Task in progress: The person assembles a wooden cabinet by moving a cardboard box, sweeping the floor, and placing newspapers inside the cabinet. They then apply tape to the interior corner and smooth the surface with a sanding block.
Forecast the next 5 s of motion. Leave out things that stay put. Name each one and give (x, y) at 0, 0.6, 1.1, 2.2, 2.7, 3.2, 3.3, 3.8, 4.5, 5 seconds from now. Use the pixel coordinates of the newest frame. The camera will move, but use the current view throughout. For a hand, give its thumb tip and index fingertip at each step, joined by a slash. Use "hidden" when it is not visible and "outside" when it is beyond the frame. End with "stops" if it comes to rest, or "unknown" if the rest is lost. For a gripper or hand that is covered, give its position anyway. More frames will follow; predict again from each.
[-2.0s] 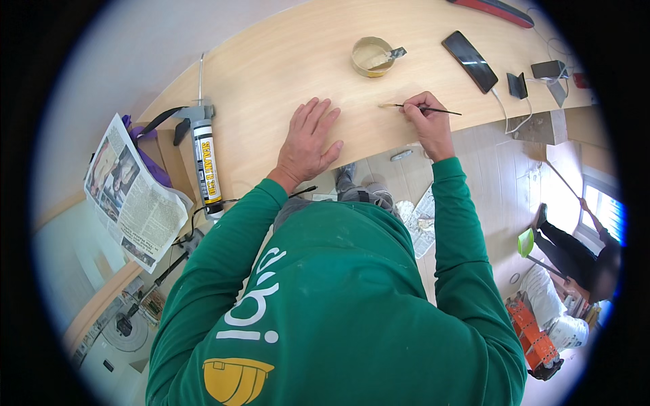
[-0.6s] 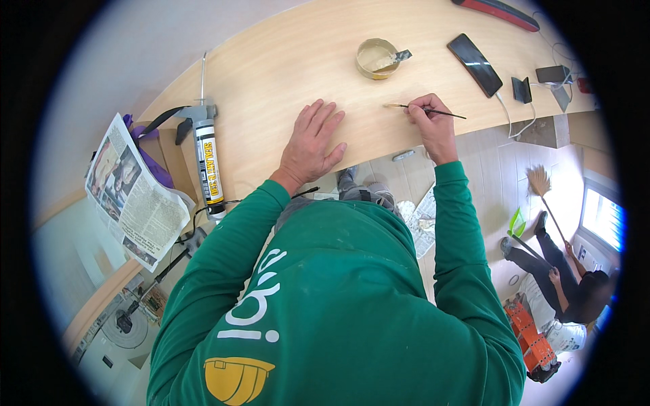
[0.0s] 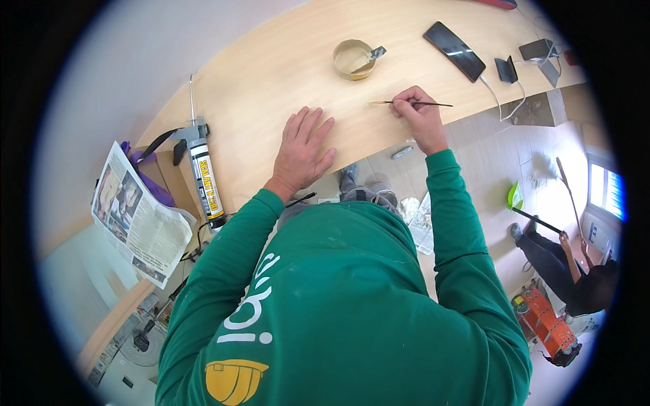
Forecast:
thin black-handled paintbrush: (412, 103) (404, 104) (404, 104) (404, 104) (416, 100) (428, 74) (406, 65) (378, 16) (368, 71) (354, 82)
right hand: (398, 100)/(398, 100) (389, 105)/(390, 104) (388, 105)/(390, 103) (387, 105)/(389, 104) (399, 98)/(399, 97) (411, 77)/(415, 71) (390, 66)/(392, 58) (362, 19)/(366, 21) (371, 88)/(376, 69) (344, 89)/(353, 75)

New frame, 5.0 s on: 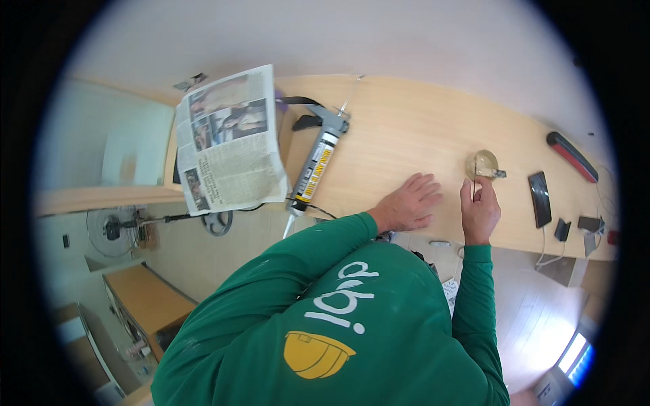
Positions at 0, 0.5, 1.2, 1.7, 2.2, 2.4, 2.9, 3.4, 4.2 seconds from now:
newspaper sheet with colour photos: (230, 140) (230, 140) (230, 140) (226, 154) (215, 153) (193, 167) (186, 156) stops
left hand: (429, 217)/(440, 196) (429, 216)/(437, 192) (221, 218)/(201, 204) (203, 212)/(208, 206) (180, 202)/(185, 198) (176, 204)/(183, 200) (180, 258)/(185, 254) (161, 279)/(166, 281) (162, 268)/(168, 266)
right hand: (466, 183)/(477, 177) (505, 202)/(506, 198) (328, 156)/(334, 160) (297, 137)/(299, 147) (299, 139)/(303, 147) (297, 126)/(317, 106) (171, 225)/(176, 228) (181, 215)/(172, 200) (186, 231)/(187, 226)

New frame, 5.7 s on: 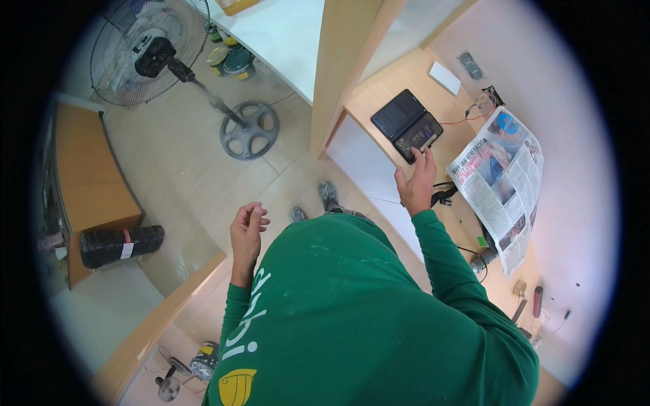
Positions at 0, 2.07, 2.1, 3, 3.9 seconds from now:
left hand: (258, 208)/(261, 205) (245, 210)/(249, 207) (245, 210)/(249, 207) (202, 197)/(201, 189) (150, 112)/(153, 115)
right hand: (400, 170)/(414, 151) (394, 166)/(410, 147) (394, 166)/(411, 148) (378, 233)/(379, 231) (312, 230)/(318, 235)

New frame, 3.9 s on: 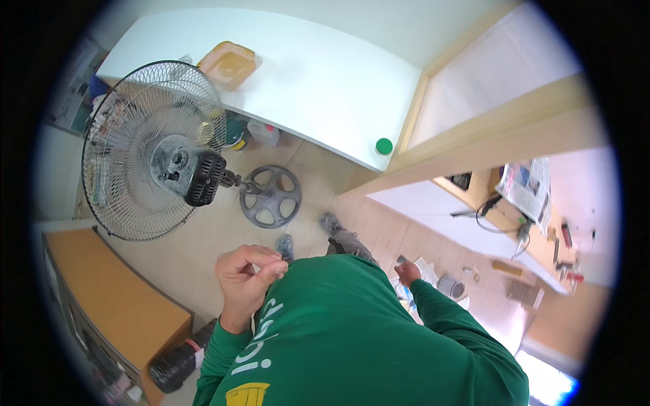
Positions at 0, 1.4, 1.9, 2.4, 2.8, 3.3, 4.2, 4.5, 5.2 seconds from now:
left hand: (273, 260)/(278, 261) (427, 325)/(420, 314) (385, 257)/(375, 257) (413, 304)/(406, 298) (426, 343)/(423, 333) (434, 348)/(430, 341) (473, 347)/(467, 346) (503, 361)/(500, 357) (527, 339)/(521, 342)
right hand: (394, 268)/(399, 269) (403, 352)/(388, 341) (393, 373)/(386, 368) (384, 385)/(374, 376) (362, 395)/(352, 388) (377, 397)/(369, 394) (470, 385)/(462, 388) (476, 378)/(473, 380) (530, 342)/(528, 345)

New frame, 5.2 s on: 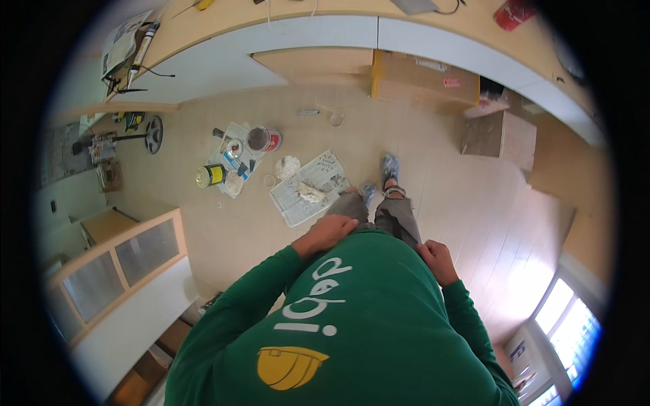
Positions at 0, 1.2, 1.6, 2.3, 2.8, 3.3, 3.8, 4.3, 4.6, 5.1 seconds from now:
thin, nearly empty masking tape roll: (336, 119) (336, 119) (331, 152) hidden hidden hidden hidden hidden hidden hidden
small yellow-taped cardboard box with black print: hidden hidden hidden (398, 58) (398, 58) (398, 58) (440, 66) (450, 69) (450, 67) (417, 38)
plywood box stool: (500, 139) (500, 139) (500, 139) (500, 139) (500, 139) (500, 139) (500, 139) (500, 139) (500, 139) (513, 158)
left hand: (358, 221)/(350, 229) (349, 152)/(343, 148) (339, 155)/(336, 153) (307, 212)/(301, 215) (344, 151)/(334, 152) (330, 92)/(333, 91) (382, 73)/(384, 71) (387, 79)/(387, 76) (383, 74)/(382, 71) (383, 74)/(382, 72)
right hand: (420, 245)/(426, 256) (367, 163)/(368, 161) (351, 158)/(350, 154) (337, 162)/(337, 159) (314, 87)/(311, 81) (402, 111)/(406, 108) (481, 108)/(489, 109) (487, 115)/(492, 113) (483, 120)/(489, 119) (507, 165)/(518, 158)

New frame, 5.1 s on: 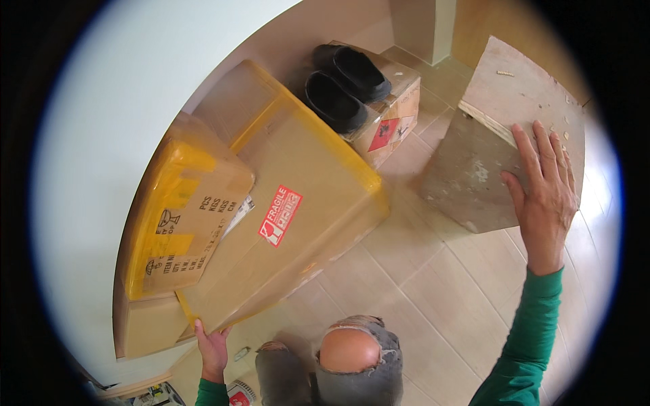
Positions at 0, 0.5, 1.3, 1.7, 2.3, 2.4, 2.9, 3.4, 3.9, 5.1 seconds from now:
large cardboard box with yellow tape and fragile sticker: (279, 208) (276, 219) (275, 247) (275, 247) (275, 247) (275, 247) (275, 247) (275, 247) (289, 240) (318, 200)
small yellow-taped cardboard box with black print: (188, 211) (190, 222) hidden hidden hidden hidden hidden (195, 269) (193, 257) (186, 248)
cardboard box topped with black clogs: (366, 107) (366, 107) (355, 113) (350, 111) (360, 105) (366, 106) (377, 94) (390, 95) (390, 95) hidden
plywood box stool: (503, 137) (516, 121) (493, 120) stops
left hand: (195, 322)/(206, 306) (202, 325)/(197, 323) (291, 61)/(286, 52) (292, 66)/(286, 81) (301, 71)/(308, 85) (306, 72)/(313, 87) (312, 66)/(312, 82) (220, 348)/(204, 337) (208, 334)/(217, 333) (254, 314)/(263, 301)
right hand: (518, 176)/(520, 131) (530, 141)/(530, 98) (489, 161)/(511, 122) (362, 138)/(378, 141) (360, 147)/(382, 139) (369, 145)/(391, 136) (386, 128)/(407, 119) (328, 195)/(344, 174) (312, 208)/(327, 187) (265, 301)/(259, 275)

